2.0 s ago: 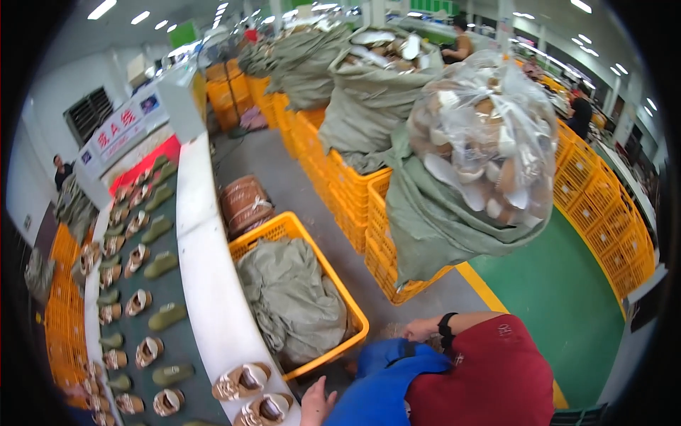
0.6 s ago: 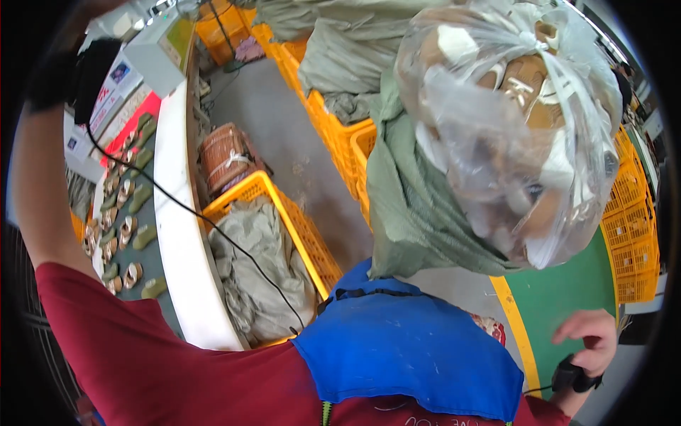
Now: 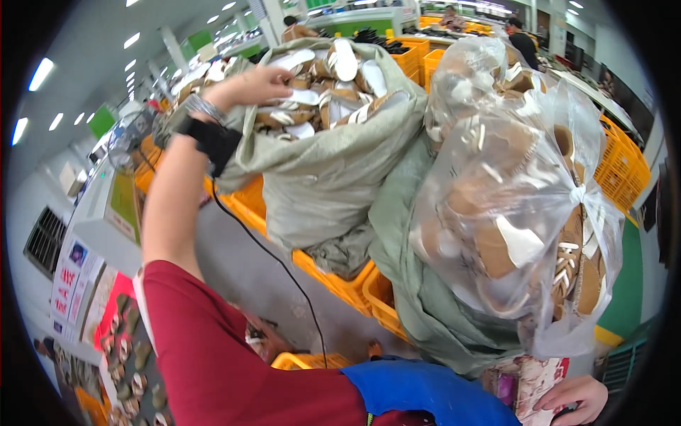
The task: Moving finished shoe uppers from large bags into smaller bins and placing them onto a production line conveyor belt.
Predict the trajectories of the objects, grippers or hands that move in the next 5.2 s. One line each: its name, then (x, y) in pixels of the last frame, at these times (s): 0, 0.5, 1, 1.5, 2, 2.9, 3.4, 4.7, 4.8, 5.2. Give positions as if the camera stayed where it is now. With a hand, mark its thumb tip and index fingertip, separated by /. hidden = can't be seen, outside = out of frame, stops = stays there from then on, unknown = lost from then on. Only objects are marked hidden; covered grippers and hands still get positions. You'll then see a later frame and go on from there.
bunch of brown and white shoe uppers: (325, 83) (325, 83) (325, 83) (326, 71) (331, 75) (331, 74) (329, 72) outside outside outside
left hand: (291, 99)/(294, 81) (267, 156)/(266, 147) (298, 74)/(297, 62) (289, 65)/(282, 60) (283, 67)/(287, 70) (301, 84)/(309, 76) (317, 88)/(322, 70) (236, 395)/outside (260, 409)/outside (346, 405)/(380, 420)
right hand: outside/(546, 410) (457, 423)/(451, 399) (312, 219)/(321, 212) (368, 73)/(381, 81) (378, 83)/(401, 92) (355, 71)/(354, 88) (338, 77)/(335, 89) outside outside (315, 413)/outside

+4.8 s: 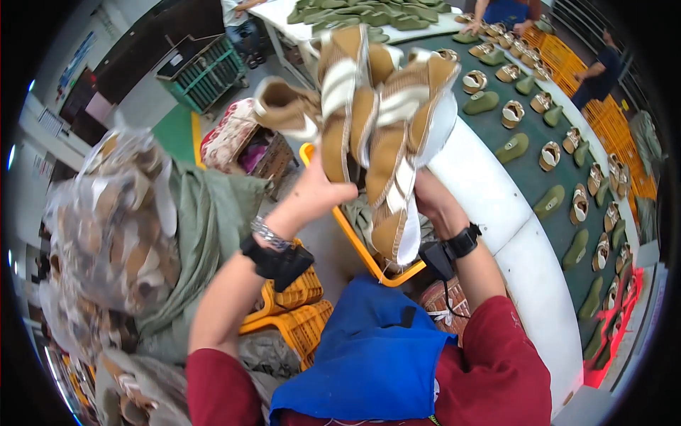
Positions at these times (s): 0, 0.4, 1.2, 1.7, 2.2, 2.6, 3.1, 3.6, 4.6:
bunch of brown and white shoe uppers: (372, 122) (371, 184) hidden hidden hidden hidden hidden (364, 153) (364, 153)
left hand: (358, 189)/(351, 139) (356, 211)/(334, 184) outside/(212, 423) outside outside unknown
right hand: (394, 162)/(379, 158) (388, 211)/(407, 193) (138, 372)/(122, 372) (142, 360)/(128, 383) (91, 409)/(98, 406) (141, 401)/(134, 380) (149, 395)/(136, 365) (124, 377)/(136, 362) (176, 415)/(189, 417)

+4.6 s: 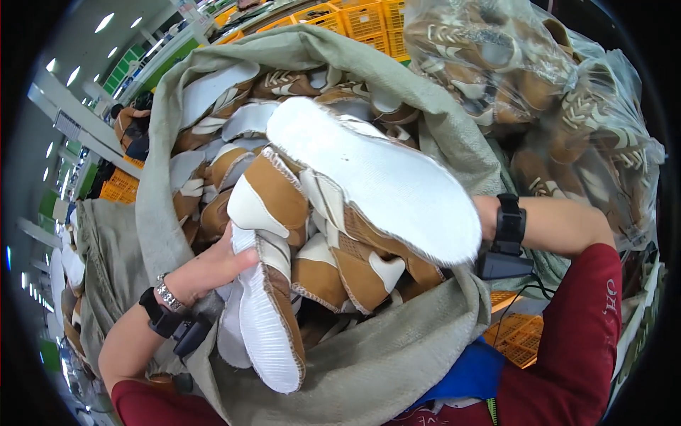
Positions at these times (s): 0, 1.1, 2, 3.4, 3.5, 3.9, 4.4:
bunch of brown and white shoe uppers: (335, 240) (501, 124) outside (509, 424) (511, 423) (490, 422) (528, 418)

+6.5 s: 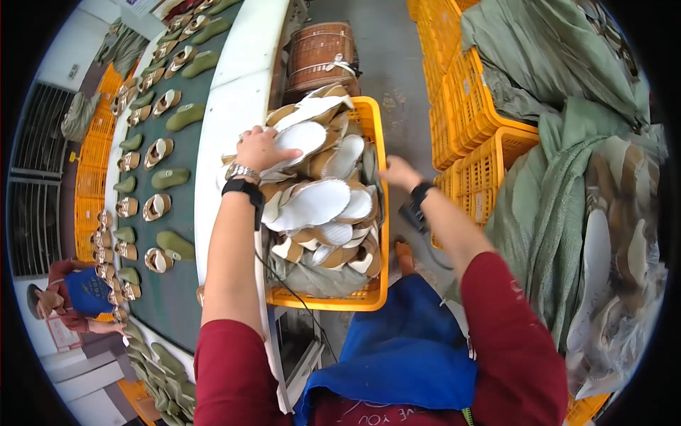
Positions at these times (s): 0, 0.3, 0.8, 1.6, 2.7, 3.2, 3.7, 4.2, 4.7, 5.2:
bunch of brown and white shoe uppers: (311, 170) (313, 175) (311, 183) (295, 229) (273, 236) stops
yellow plastic crate: (325, 213) (324, 216) (319, 225) stops
green shoe last: (221, 402) (221, 402) (221, 402) (221, 402) (221, 402) (221, 402) (212, 402) (183, 364) (177, 360) (170, 368)
green shoe last: (221, 390) (221, 390) (221, 390) (221, 390) (221, 390) (221, 390) (215, 386) (176, 299) (171, 295) (169, 290)
left hand: (287, 164)/(262, 144) (291, 165)/(264, 144) (284, 182)/(257, 179) (249, 272)/(224, 266) (268, 421)/(255, 419) (240, 400)/(223, 399) (222, 399)/(212, 396) (204, 354)/(190, 350) (206, 349)/(191, 344) (249, 357)/(227, 347)
right hand: (366, 162)/(370, 156) (376, 195)/(386, 189) (363, 119)/(357, 99) (293, 147)/(291, 136) (305, 407)/(294, 403) (238, 404)/(228, 396) (213, 386)/(212, 383) (187, 301)/(184, 299) (186, 293)/(178, 291) (243, 345)/(233, 337)

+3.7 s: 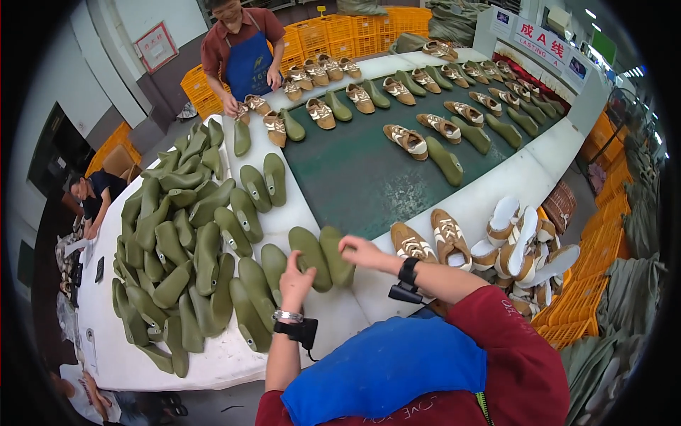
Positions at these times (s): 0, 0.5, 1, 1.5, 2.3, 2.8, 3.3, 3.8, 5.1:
green shoe last: (309, 258) (328, 207) (336, 203) (351, 195) stops
green shoe last: (337, 256) (400, 182) (401, 176) (414, 168) stops
green shoe last: (275, 271) (275, 271) (275, 271) (275, 271) (275, 271) (275, 271) (277, 277) (280, 289) (302, 269)
brown and white shoe upper: (413, 247) (413, 247) (413, 247) (410, 258) (364, 243) (361, 224) (370, 164) (371, 148) (371, 148)
brown and white shoe upper: (450, 241) (450, 241) (450, 241) (450, 241) (450, 241) (450, 241) (450, 241) (435, 231) (379, 247)
left hand: (312, 269)/(298, 253) (341, 226)/(333, 207) (350, 227)/(340, 206) (411, 280)/(397, 253) (364, 248)/(362, 218) (356, 233)/(350, 202) (294, 296)/(280, 278) (284, 298)/(273, 282) (364, 247)/(364, 230)
right hand: (344, 254)/(342, 250) (410, 194)/(406, 189) (421, 192)/(413, 181) (427, 269)/(422, 256) (386, 287)/(386, 275) (383, 270)/(384, 257) (378, 176)/(376, 167) (411, 245)/(408, 237) (395, 254)/(399, 250)

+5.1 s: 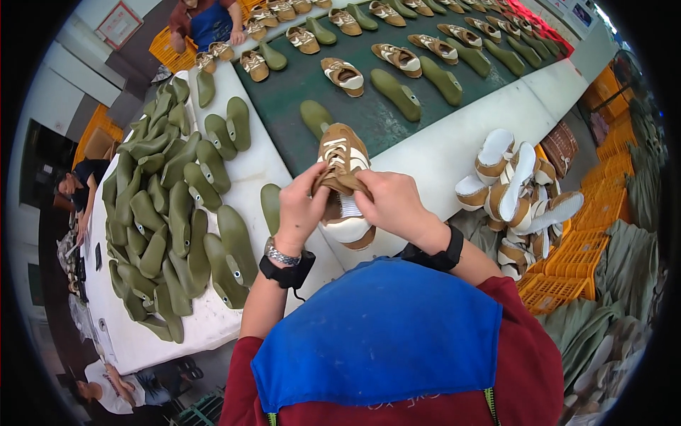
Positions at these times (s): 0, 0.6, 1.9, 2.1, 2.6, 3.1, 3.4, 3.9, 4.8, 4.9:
brown and white shoe upper: (345, 183) (300, 157) (293, 98) stops
brown and white shoe upper: (513, 183) (513, 183) (506, 182) (507, 191) (441, 155) (346, 191) (326, 190) (329, 183) (317, 187) (326, 164)
brown and white shoe upper: (494, 155) (494, 155) (494, 155) (494, 155) (494, 155) (494, 152) (491, 144) (402, 159) (407, 189) (407, 189)
brown and white shoe upper: (472, 192) (472, 192) (472, 192) (472, 192) (472, 192) (472, 192) (472, 192) (472, 192) (451, 155) (365, 157)
left hand: (326, 184)/(324, 164) (305, 190)/(296, 165) (395, 221)/(401, 198) (424, 222)/(432, 201) (445, 178)/(447, 162) (351, 209)/(352, 197) (333, 207)/(331, 193) (331, 197)/(331, 186) (323, 209)/(315, 189) (342, 203)/(331, 175)
right hand: (361, 192)/(367, 187) (327, 215)/(323, 201) (480, 208)/(507, 198) (507, 218)/(518, 211) (472, 221)/(466, 204) (469, 162)/(472, 153) (474, 188)/(478, 187) (439, 197)/(438, 198) (455, 191)/(443, 178) (391, 221)/(393, 216)

